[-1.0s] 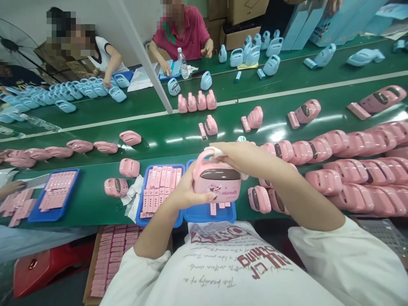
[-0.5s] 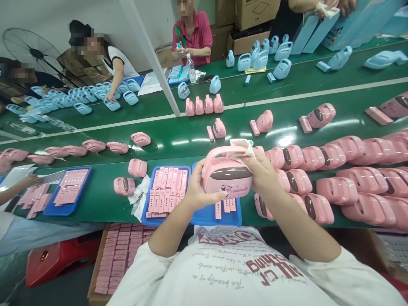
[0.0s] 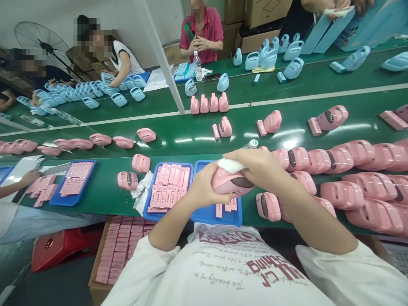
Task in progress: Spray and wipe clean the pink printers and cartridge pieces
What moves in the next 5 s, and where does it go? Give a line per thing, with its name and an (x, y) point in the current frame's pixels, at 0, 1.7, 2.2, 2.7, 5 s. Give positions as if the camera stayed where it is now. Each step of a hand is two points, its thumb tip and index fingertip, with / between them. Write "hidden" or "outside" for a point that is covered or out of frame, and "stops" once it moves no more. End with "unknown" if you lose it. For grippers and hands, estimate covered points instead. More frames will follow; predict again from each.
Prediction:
pink printer with handle: (232, 178) (231, 166) (227, 158) (229, 164) (206, 139)
white wiping cloth: (231, 166) hidden (236, 175) (248, 174) (199, 135)
pink cartridge piece: (219, 210) (219, 210) (219, 210) (219, 210) (192, 139)
left hand: (233, 196)/(228, 163) (239, 183)/(221, 162) (215, 157)/(222, 153) (219, 160)/(222, 165) (193, 140)/(191, 139)

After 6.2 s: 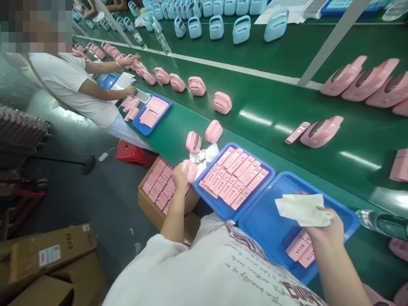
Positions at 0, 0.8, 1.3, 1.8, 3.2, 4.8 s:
white wiping cloth: (303, 210) (399, 225) outside outside outside (299, 252)
pink printer with handle: (188, 171) (184, 159) stops
pink cartridge piece: hidden hidden (234, 191) (337, 281) hidden hidden
clear plastic bottle with green-white top: (386, 224) (386, 224) outside outside outside outside
left hand: (186, 165)/(187, 169) (196, 160)/(191, 156) (233, 196)/(235, 190) (274, 220)/(289, 225) (313, 218)/(351, 240) unknown

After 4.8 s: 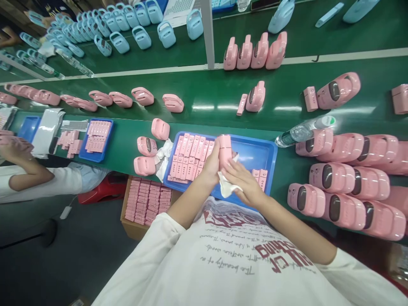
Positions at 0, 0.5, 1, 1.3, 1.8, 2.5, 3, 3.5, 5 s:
white wiping cloth: (228, 182) (276, 171) (268, 173) (267, 173) (285, 166) (296, 167) (281, 146) (271, 141) (273, 177)
pink cartridge piece: hidden hidden (203, 151) (222, 154) (245, 174) (251, 170) (254, 170) hidden (268, 154)
right hand: (234, 186)/(225, 168) (291, 164)/(278, 160) (282, 167)/(272, 162) (281, 165)/(271, 160) (308, 156)/(295, 148) (324, 159)/(311, 153) (291, 159)/(274, 144) (277, 170)/(266, 150) (260, 202)/(271, 177)

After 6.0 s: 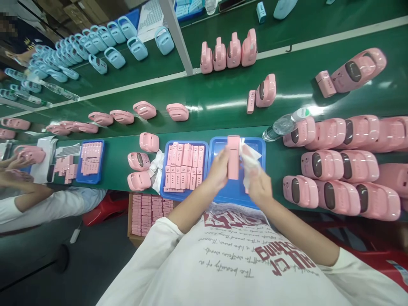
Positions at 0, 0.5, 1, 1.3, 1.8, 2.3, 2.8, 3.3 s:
white wiping cloth: (247, 159) (253, 163) (247, 166) (252, 169) (260, 174) (258, 169) (260, 175) (259, 178)
pink cartridge piece: (233, 157) (224, 160) (223, 163) stops
pink cartridge piece: hidden hidden (189, 153) (197, 141) (198, 138) (199, 135) stops
left hand: (228, 144)/(238, 150) (227, 165)/(222, 157) (188, 159)/(187, 156) (196, 146)/(194, 142) unknown

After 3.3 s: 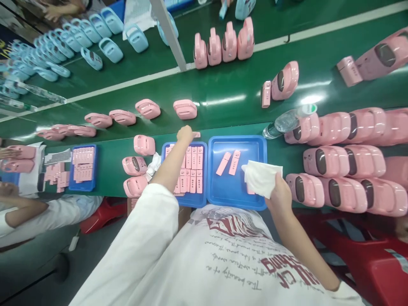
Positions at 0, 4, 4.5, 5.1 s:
white wiping cloth: (262, 178) (267, 152) (282, 157) (240, 190)
pink cartridge piece: (195, 134) hidden (217, 153) (228, 160)
right hand: (277, 169)/(265, 169) (245, 199)/(239, 172) (305, 152)/(286, 149) (236, 179)/(234, 183)

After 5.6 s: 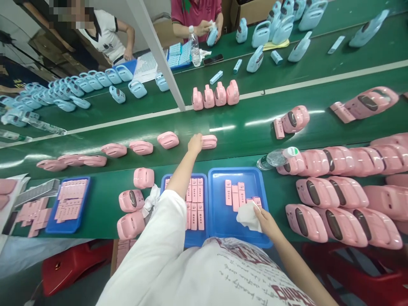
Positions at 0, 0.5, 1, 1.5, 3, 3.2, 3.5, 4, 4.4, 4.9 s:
white wiping cloth: (249, 216) (248, 189) (258, 191) (271, 194) (339, 150) (308, 137) (290, 148) (225, 188) (229, 190) (254, 196)
pink printer with handle: (207, 142) (209, 198) (244, 292) (253, 225) (209, 222) (212, 216) (216, 211) (215, 207) (215, 204) (226, 214)
clear plastic bottle with green-white top: (277, 158) (277, 158) (277, 158) (277, 158) (315, 144) (290, 165) (284, 180) stops
left hand: (201, 140)/(203, 138) (207, 170)/(209, 169) (241, 218)/(237, 195) (259, 236)/(228, 197) (221, 226)/(206, 195) (224, 222)/(207, 193) (227, 218)/(206, 191) unknown
right hand: (251, 205)/(247, 212) (253, 182)/(245, 181) (257, 228)/(233, 201) (278, 195)/(251, 185) (344, 149)/(331, 140) (313, 141)/(310, 135) (294, 144)/(285, 143) (217, 211)/(204, 193) (225, 216)/(213, 190) (249, 212)/(254, 179)

